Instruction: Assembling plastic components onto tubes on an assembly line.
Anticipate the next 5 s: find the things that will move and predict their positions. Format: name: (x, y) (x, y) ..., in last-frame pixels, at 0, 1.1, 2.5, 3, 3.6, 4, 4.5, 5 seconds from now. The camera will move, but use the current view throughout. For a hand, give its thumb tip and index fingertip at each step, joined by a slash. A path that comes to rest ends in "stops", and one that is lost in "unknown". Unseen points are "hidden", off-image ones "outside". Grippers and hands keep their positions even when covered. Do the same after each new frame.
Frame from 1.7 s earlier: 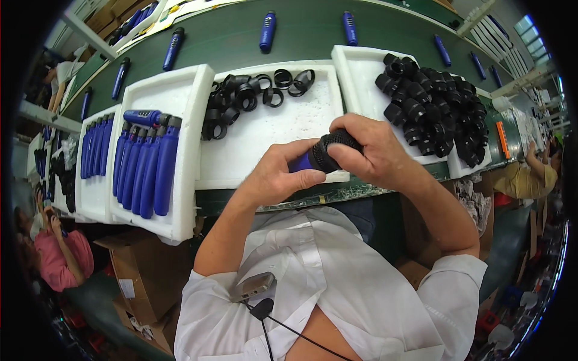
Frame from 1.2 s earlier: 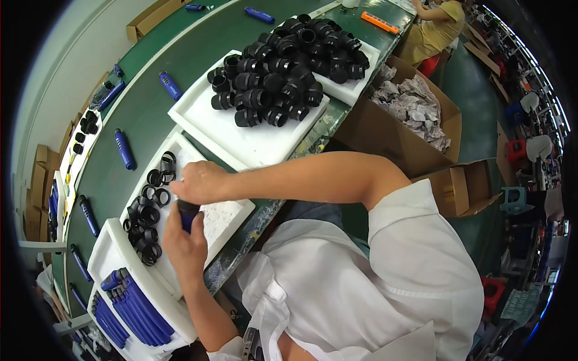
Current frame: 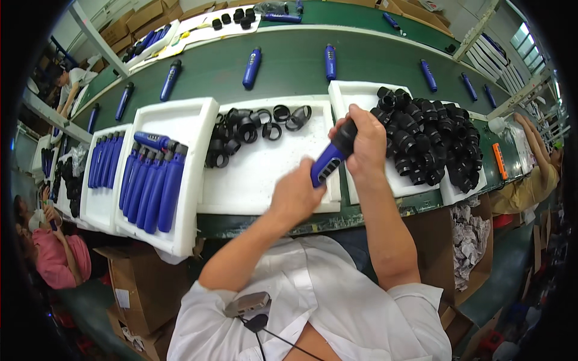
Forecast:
blue microphone body: (326, 166) (310, 96) (231, 66) stops
black mesh microphone head: (347, 134) (320, 70) (230, 51) stops
blue microphone body: (252, 69) (252, 69) (242, 149) (267, 161) (285, 174) (274, 170) (285, 174) (293, 185)
black mesh microphone head: hidden hidden hidden hidden hidden hidden (323, 142) (318, 167)
black plastic ring: hidden hidden (291, 131) (310, 135) (294, 167) hidden hidden hidden
left hand: (328, 196)/(324, 180) (318, 113)/(305, 110) (260, 157)/(249, 138) (277, 170)/(266, 148) (297, 181)/(288, 153) (288, 177)/(278, 149) (306, 181)/(292, 151) (306, 194)/(299, 167)
right hand: (360, 100)/(349, 112) (346, 105)/(342, 108) (290, 144)/(294, 142) (307, 145)/(310, 144) (291, 179)/(293, 148) (377, 117)/(376, 111) (330, 158)/(322, 118) (311, 179)/(317, 163)

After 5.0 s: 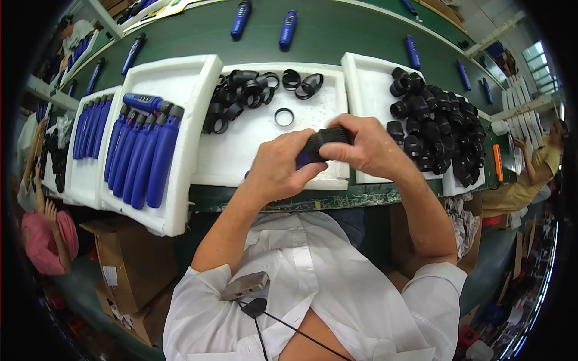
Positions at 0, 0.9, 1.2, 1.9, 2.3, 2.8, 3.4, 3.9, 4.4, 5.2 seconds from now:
blue microphone body: (300, 158) (295, 162) (309, 153) (321, 148) (322, 137) (320, 126) (329, 152) (305, 48) (295, 30) (288, 27)
black mesh microphone head: (331, 142) (320, 151) (335, 142) (336, 137) (338, 128) (345, 112) (378, 112) (317, 22) (312, 18) (302, 13)
left hand: (316, 170)/(311, 139) (327, 171)/(319, 149) (329, 165)/(319, 145) (336, 160)/(320, 149) (336, 151)/(319, 135) (328, 143)/(311, 119) (352, 171)/(340, 160) (319, 55)/(309, 56) outside (146, 106)/(152, 95)
right hand: (325, 154)/(329, 137) (326, 140)/(329, 139) (336, 120)/(335, 125) (333, 119)/(334, 129) (333, 104)/(337, 124) (341, 89)/(345, 107) (381, 77)/(363, 82) (355, 94)/(356, 92) (332, 150)/(331, 141) (287, 170)/(267, 163)

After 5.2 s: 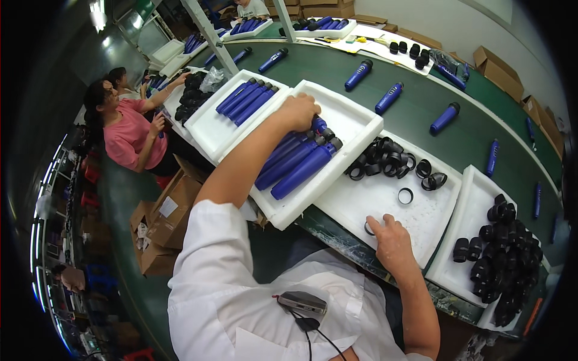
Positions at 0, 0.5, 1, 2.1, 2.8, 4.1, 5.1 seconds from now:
blue microphone body: (314, 121) (330, 76) (409, 215) (409, 230) (408, 235) (401, 246) (404, 242)
black mesh microphone head: hidden hidden hidden (459, 242) (440, 233) (431, 246) (430, 244)
black plastic ring: (371, 227) (383, 215) (451, 221) hidden hidden hidden hidden
left hand: (304, 118)/(312, 112) (312, 80)/(320, 62) (391, 226)/(406, 205) (411, 241)/(418, 215) (414, 251)/(420, 224) (408, 260)/(418, 237) (410, 258)/(420, 232)
right hand: (383, 237)/(373, 222) (384, 227)/(386, 224) (442, 233)/(467, 203) (457, 249)/(466, 240) (431, 246)/(453, 217) (423, 256)/(434, 246) (435, 243)/(434, 236)

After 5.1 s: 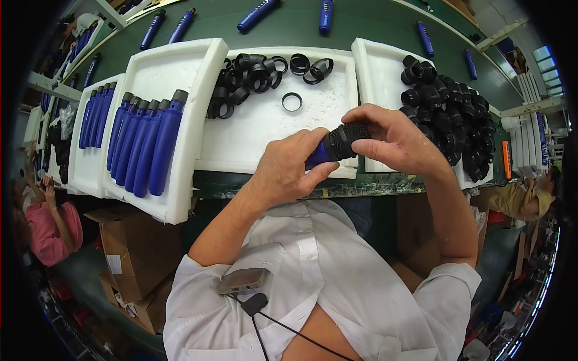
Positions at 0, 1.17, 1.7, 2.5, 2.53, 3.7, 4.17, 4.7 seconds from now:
blue microphone body: (316, 153) (318, 155) (320, 153) (319, 148) (318, 148) (332, 187) (341, 120) (341, 129)
black mesh microphone head: (348, 141) (354, 141) (353, 138) (351, 133) (351, 132) (384, 132) (360, 97) (360, 104)
left hand: (334, 166)/(328, 133) (336, 168)/(332, 134) (339, 166)/(333, 133) (338, 165)/(333, 132) (338, 165)/(333, 132) (364, 148)/(360, 146) (363, 129)/(348, 124) (339, 150)/(333, 132)
right hand: (353, 139)/(348, 129) (361, 155)/(348, 126) (359, 135)/(352, 130) (357, 129)/(349, 113) (359, 127)/(348, 110) (387, 118)/(363, 95) (363, 83)/(354, 84) (368, 77)/(362, 79)

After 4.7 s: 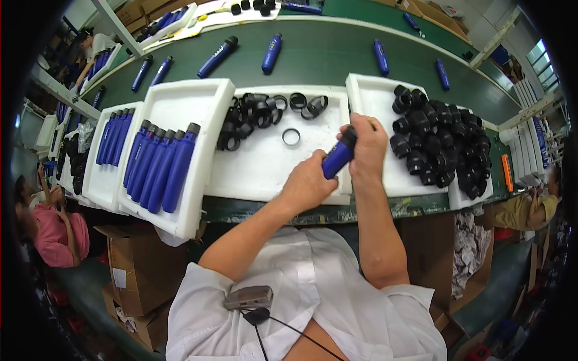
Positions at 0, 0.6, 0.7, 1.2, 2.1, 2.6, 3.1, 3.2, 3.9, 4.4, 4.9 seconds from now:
blue microphone body: (336, 160) (334, 161) (331, 139) (299, 41) (285, 46) stops
blue microphone body: (271, 53) (271, 53) (271, 53) (271, 53) (296, 106) (308, 159) (311, 178) (308, 180) (307, 167) (308, 175) (310, 174)
black mesh microphone head: (350, 135) (349, 121) (347, 104) (305, 30) (298, 30) stops
black mesh microphone head: hidden hidden hidden hidden hidden hidden hidden hidden (351, 142) (333, 160) (333, 162)
black plastic ring: (291, 137) (291, 137) (291, 137) (291, 137) (319, 124) (332, 154) hidden hidden hidden hidden hidden
left hand: (333, 179)/(328, 163) (345, 176)/(337, 172) (343, 150)/(334, 146) (301, 50)/(292, 44) (287, 122)/(284, 100) (296, 172)/(305, 147) (325, 189)/(329, 158) (323, 187)/(326, 159) (323, 178)/(315, 144) (324, 182)/(320, 152) (325, 182)/(322, 153)
right hand: (354, 111)/(350, 112) (349, 107)/(343, 111) (354, 99)/(352, 103) (329, 169)/(331, 158) (311, 134)/(316, 120) (328, 171)/(330, 143) (320, 187)/(324, 168) (333, 171)/(337, 155) (359, 151)/(356, 120) (334, 163)/(341, 152) (330, 160)/(341, 154)

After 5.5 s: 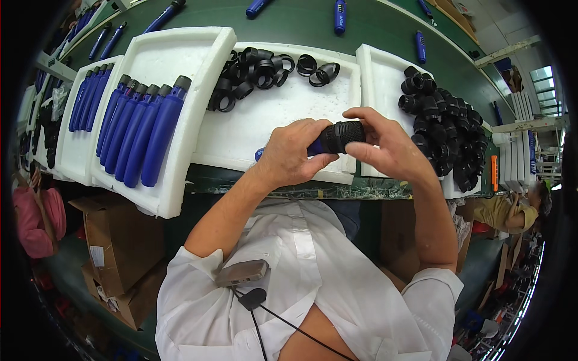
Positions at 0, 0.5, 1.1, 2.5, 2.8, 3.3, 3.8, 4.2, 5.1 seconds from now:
blue microphone body: (312, 145) (314, 148) (331, 125) (322, 152) (326, 155) (327, 157) (323, 157) (318, 167) (316, 175)
black mesh microphone head: (344, 136) (345, 141) (349, 106) (355, 133) (356, 136) (358, 137) (353, 138) (358, 135) (349, 136)
left hand: (331, 158)/(331, 128) (330, 158)/(332, 130) (348, 132)/(335, 109) (357, 160)/(342, 142) (360, 161)/(345, 146) (362, 162)/(349, 147) (357, 161)/(346, 146) (358, 163)/(349, 151) (352, 158)/(343, 151)
right hand: (349, 139)/(353, 134) (351, 140)/(351, 130) (340, 89)/(349, 102) (362, 135)/(352, 113) (362, 134)/(360, 126) (357, 125)/(364, 129) (353, 123)/(370, 130) (364, 136)/(363, 122) (348, 120)/(358, 125)

